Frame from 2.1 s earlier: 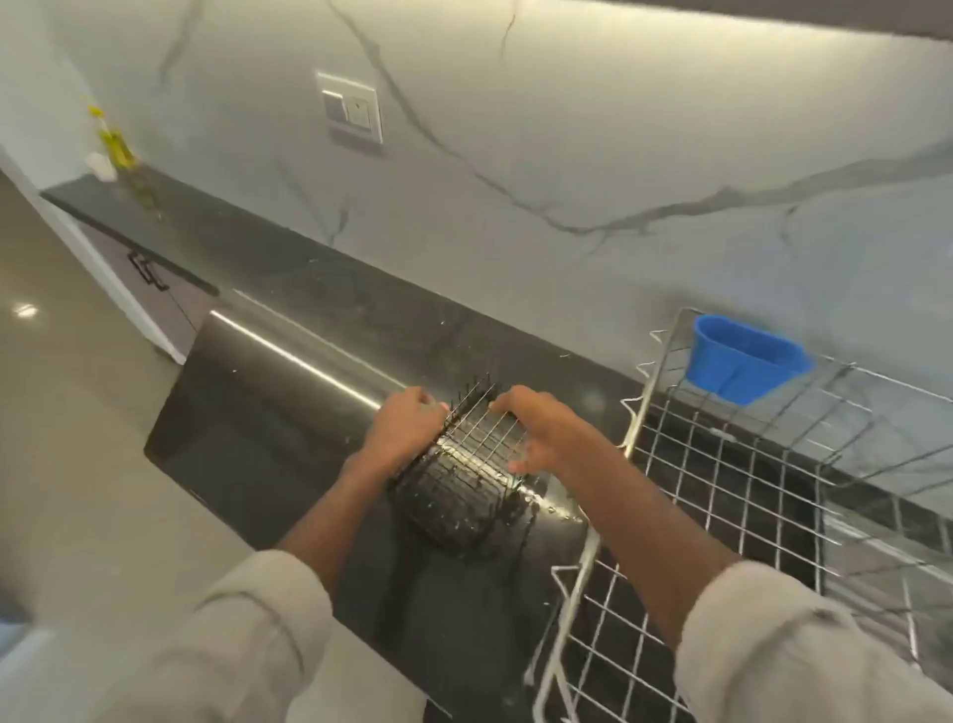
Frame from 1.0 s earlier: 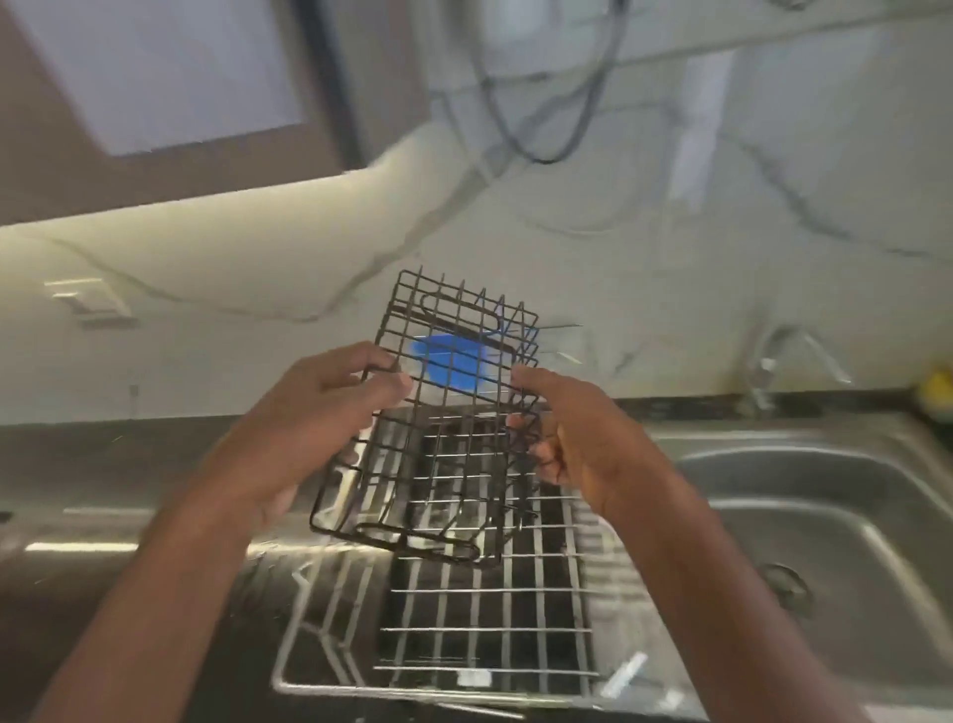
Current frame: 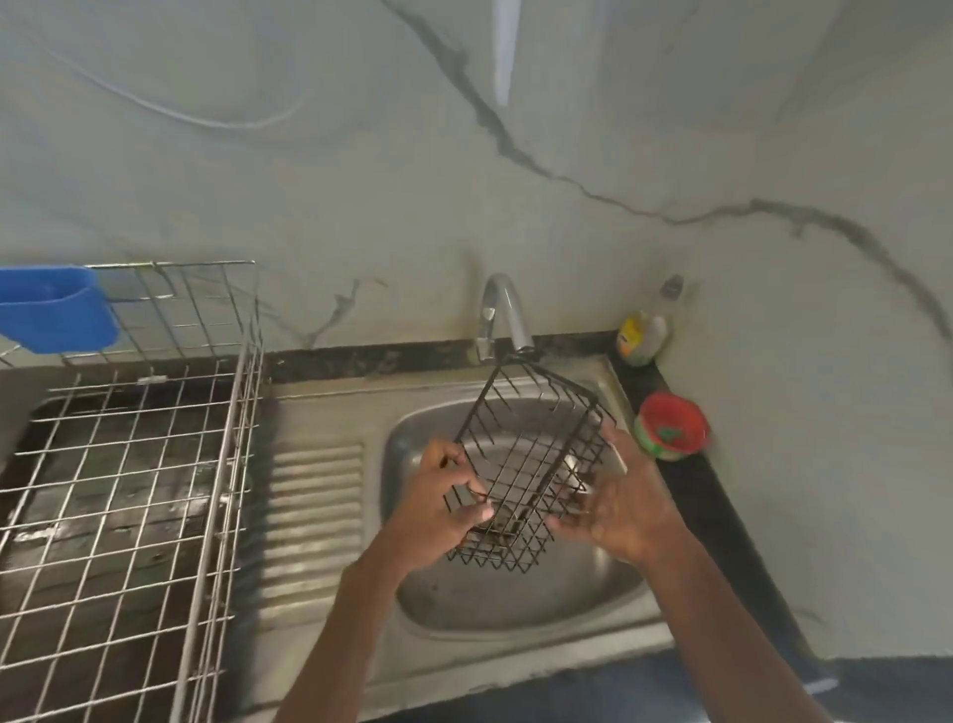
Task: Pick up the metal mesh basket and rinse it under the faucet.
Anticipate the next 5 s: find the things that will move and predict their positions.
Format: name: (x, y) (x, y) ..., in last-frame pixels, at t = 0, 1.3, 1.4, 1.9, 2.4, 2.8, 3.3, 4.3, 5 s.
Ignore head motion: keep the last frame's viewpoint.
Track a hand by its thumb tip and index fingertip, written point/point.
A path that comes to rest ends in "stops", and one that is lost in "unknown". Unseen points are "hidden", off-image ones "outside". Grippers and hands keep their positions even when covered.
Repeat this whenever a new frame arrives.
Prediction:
black wire mesh basket: (527, 465) (526, 458) (524, 456) (517, 437) (505, 440) (480, 431) (523, 423) (526, 436) (494, 426)
left hand: (494, 508)/(486, 504) (501, 401)/(486, 427) (506, 401)/(483, 425) (493, 395)/(483, 393) (489, 392)/(490, 377) (454, 454)/(432, 412) (470, 400)/(481, 391) (468, 420)/(469, 401) (437, 437)/(448, 407)
right hand: (591, 426)/(561, 460) (514, 452)/(505, 482) (502, 480)/(499, 493) (598, 455)/(595, 443) (530, 399)/(518, 379) (518, 394)/(510, 366) (559, 428)/(568, 363) (554, 461)/(556, 397) (545, 433)/(537, 374)

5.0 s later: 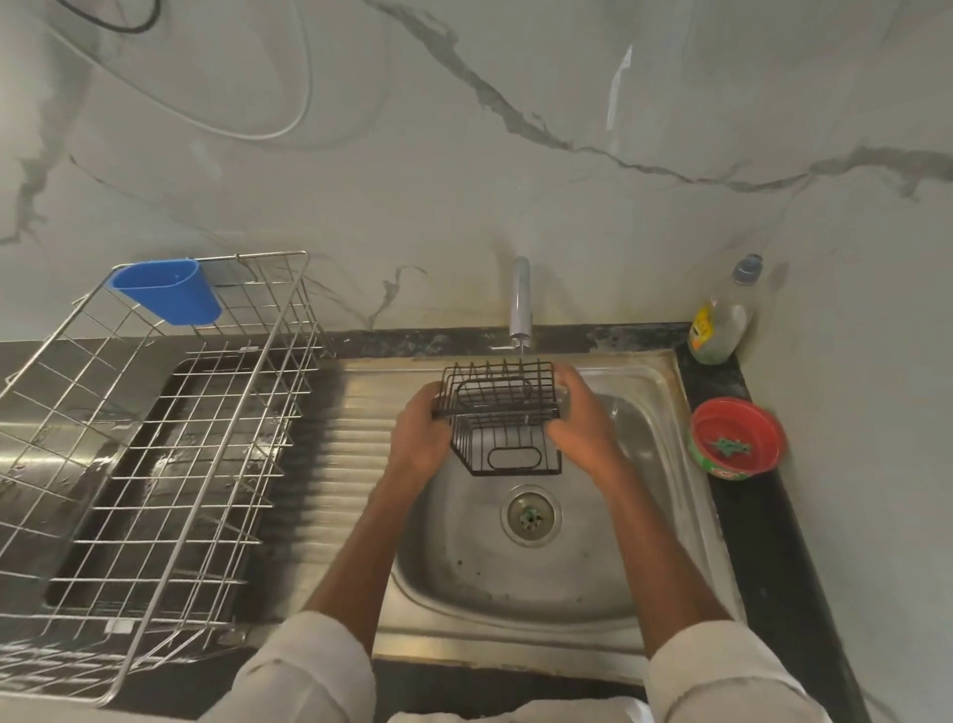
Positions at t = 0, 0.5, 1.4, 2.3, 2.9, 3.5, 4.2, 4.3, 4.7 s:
black wire mesh basket: (500, 416) (570, 440) (470, 419) (504, 425) (564, 437) (485, 419) (583, 438) (579, 437) (510, 450)
left hand: (444, 420)/(459, 392) (509, 379)/(532, 360) (436, 447)/(411, 387) (467, 445)/(455, 389) (506, 400)/(529, 358) (432, 431)/(431, 414) (518, 383)/(532, 370) (515, 379)/(524, 391) (439, 408)/(464, 416)
right hand: (552, 429)/(551, 365) (569, 460)/(619, 407) (522, 405)/(507, 349) (547, 397)/(549, 379) (586, 452)/(609, 384) (537, 417)/(523, 351) (570, 432)/(615, 398) (562, 435)/(612, 404) (527, 484)/(548, 443)

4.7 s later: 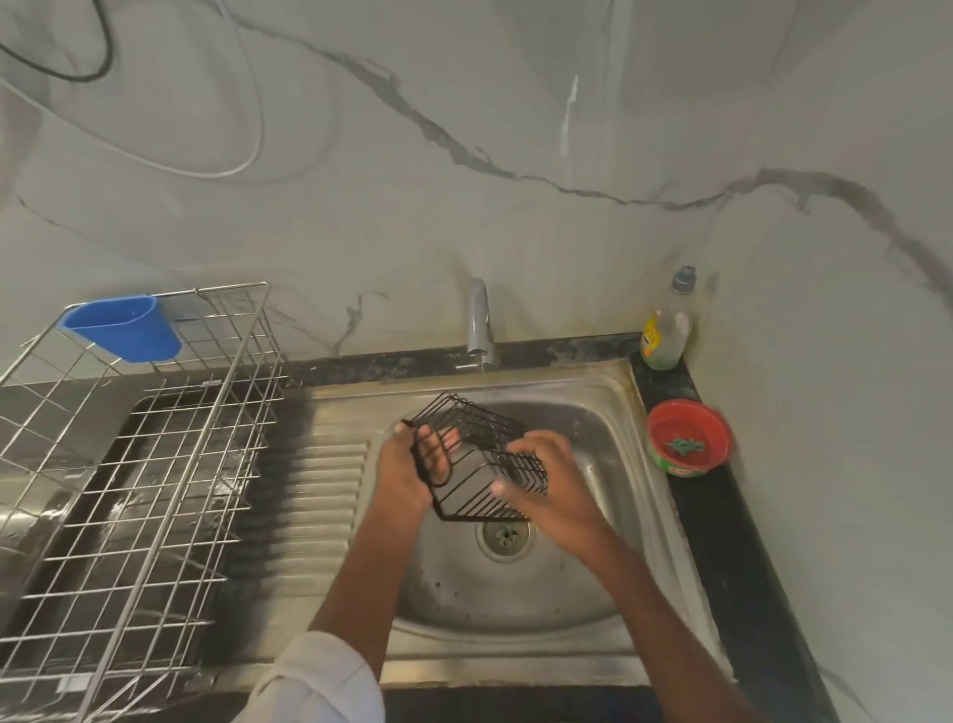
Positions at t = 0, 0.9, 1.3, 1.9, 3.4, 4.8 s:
black wire mesh basket: (476, 462) (532, 435) (546, 430) (488, 466) (448, 440) (459, 455)
left hand: (406, 427)/(430, 433) (442, 415)/(484, 438) (463, 402)/(491, 428) (393, 452)/(412, 445) (368, 457)/(357, 431) (393, 477)/(384, 484)
right hand: (493, 493)/(512, 453) (555, 429)/(587, 359) (581, 473)/(578, 377) (564, 425)/(537, 442) (511, 413)/(502, 368) (496, 424)/(519, 420)

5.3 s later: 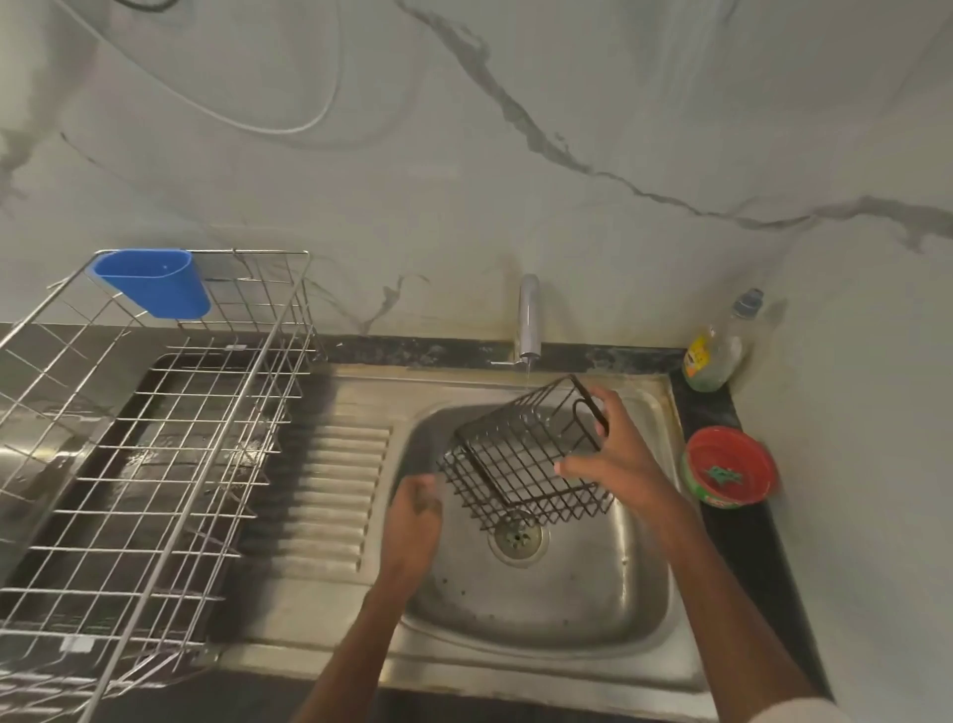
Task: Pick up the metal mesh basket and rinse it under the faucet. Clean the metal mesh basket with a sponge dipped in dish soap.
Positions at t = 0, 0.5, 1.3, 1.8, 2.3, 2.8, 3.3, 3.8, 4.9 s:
black wire mesh basket: (530, 458) (557, 487) (558, 463) (536, 493) (537, 490) (581, 469) (589, 476) (580, 460) (567, 479)
small green sponge: (724, 476) (724, 476) (724, 476) (724, 476) (724, 476) (712, 470) (701, 465) hidden (573, 433)
chrome faucet handle: (502, 364) (501, 359) (521, 354) stops
left hand: (438, 485)/(441, 481) (464, 335)/(496, 361) (477, 438)/(478, 438) (487, 459)/(470, 459) (445, 432)/(482, 459) (559, 408)/(588, 426) (572, 421)/(592, 424) (566, 424)/(585, 427) (496, 419)/(571, 413)
right hand: (553, 475)/(581, 391) (575, 509)/(607, 425) (654, 464)/(656, 440) (629, 487)/(623, 468) (618, 503)/(597, 509) (717, 472)/(729, 466) (705, 464)/(714, 452) (715, 467)/(732, 454) (585, 443)/(567, 432)

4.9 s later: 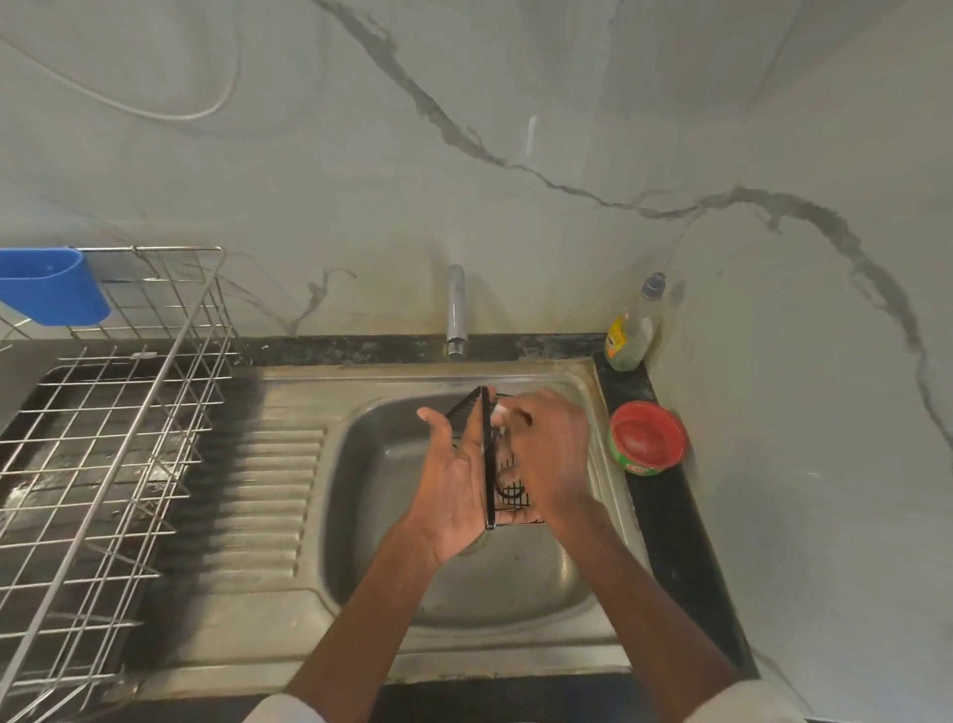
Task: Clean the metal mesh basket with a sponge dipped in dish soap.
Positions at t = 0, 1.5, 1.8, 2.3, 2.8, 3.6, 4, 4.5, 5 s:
black wire mesh basket: (499, 456) (468, 457) (482, 454) (478, 481) (484, 490) (476, 489) (491, 472) (470, 469) (458, 467)
small green sponge: (502, 411) (464, 394) (497, 396) (497, 422) (469, 421) (449, 440) (510, 401) (490, 447) (496, 492)
left hand: (427, 404)/(500, 394) (402, 415)/(480, 405) (404, 416)/(481, 401) (403, 424)/(491, 430) (429, 419)/(501, 427) (441, 419)/(486, 421) (428, 417)/(482, 413) (416, 411)/(467, 403) (395, 417)/(449, 403)
right hand: (513, 421)/(497, 412) (479, 402)/(461, 389) (500, 406)/(489, 384) (495, 430)/(494, 411) (474, 428)/(465, 429) (464, 432)/(446, 435) (519, 412)/(504, 396) (496, 459)/(484, 453) (502, 498)/(489, 484)

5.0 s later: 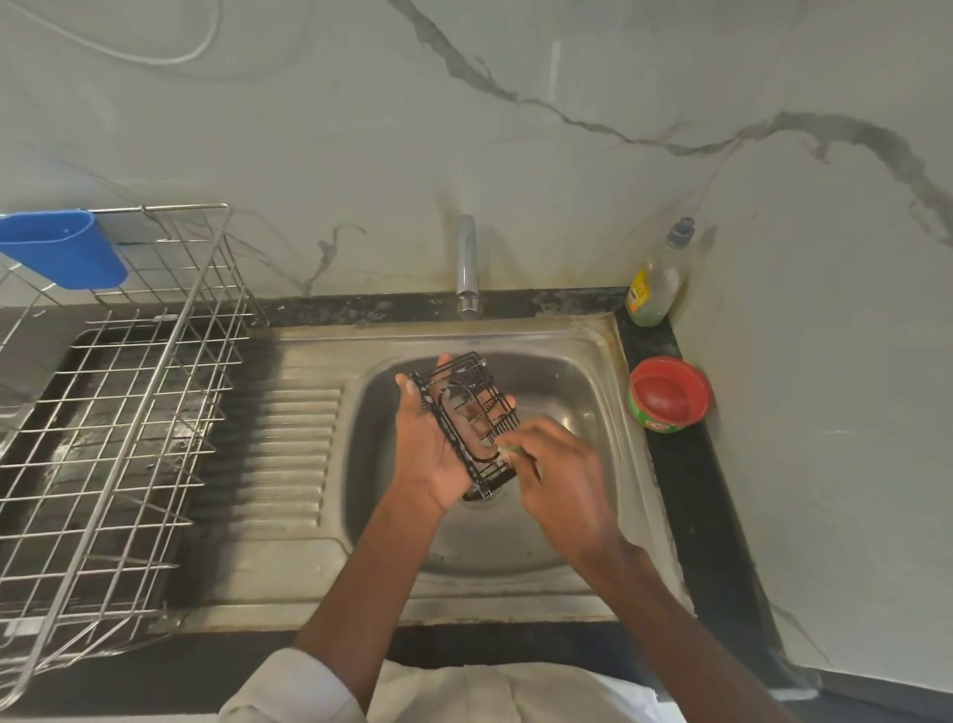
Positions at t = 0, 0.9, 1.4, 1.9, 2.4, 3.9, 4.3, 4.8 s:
black wire mesh basket: (469, 423) (466, 426) (459, 426) (475, 428) (489, 443) (511, 445) (513, 445) (504, 431)
small green sponge: (506, 447) (509, 434) (506, 444) (482, 378) (483, 375) (509, 362) (491, 366) (513, 374)
left hand: (405, 374)/(461, 360) (384, 383)/(474, 373) (382, 382)/(457, 369) (419, 371)/(494, 376) (448, 369)/(516, 386) (480, 375)/(528, 387) (483, 372)/(534, 384) (460, 363)/(513, 368)
right hand: (513, 454)/(499, 440) (508, 451)/(497, 437) (522, 447)/(506, 436) (493, 378)/(479, 358) (498, 381)/(480, 369) (510, 360)/(496, 357) (506, 367)/(494, 357) (520, 379)/(505, 363)

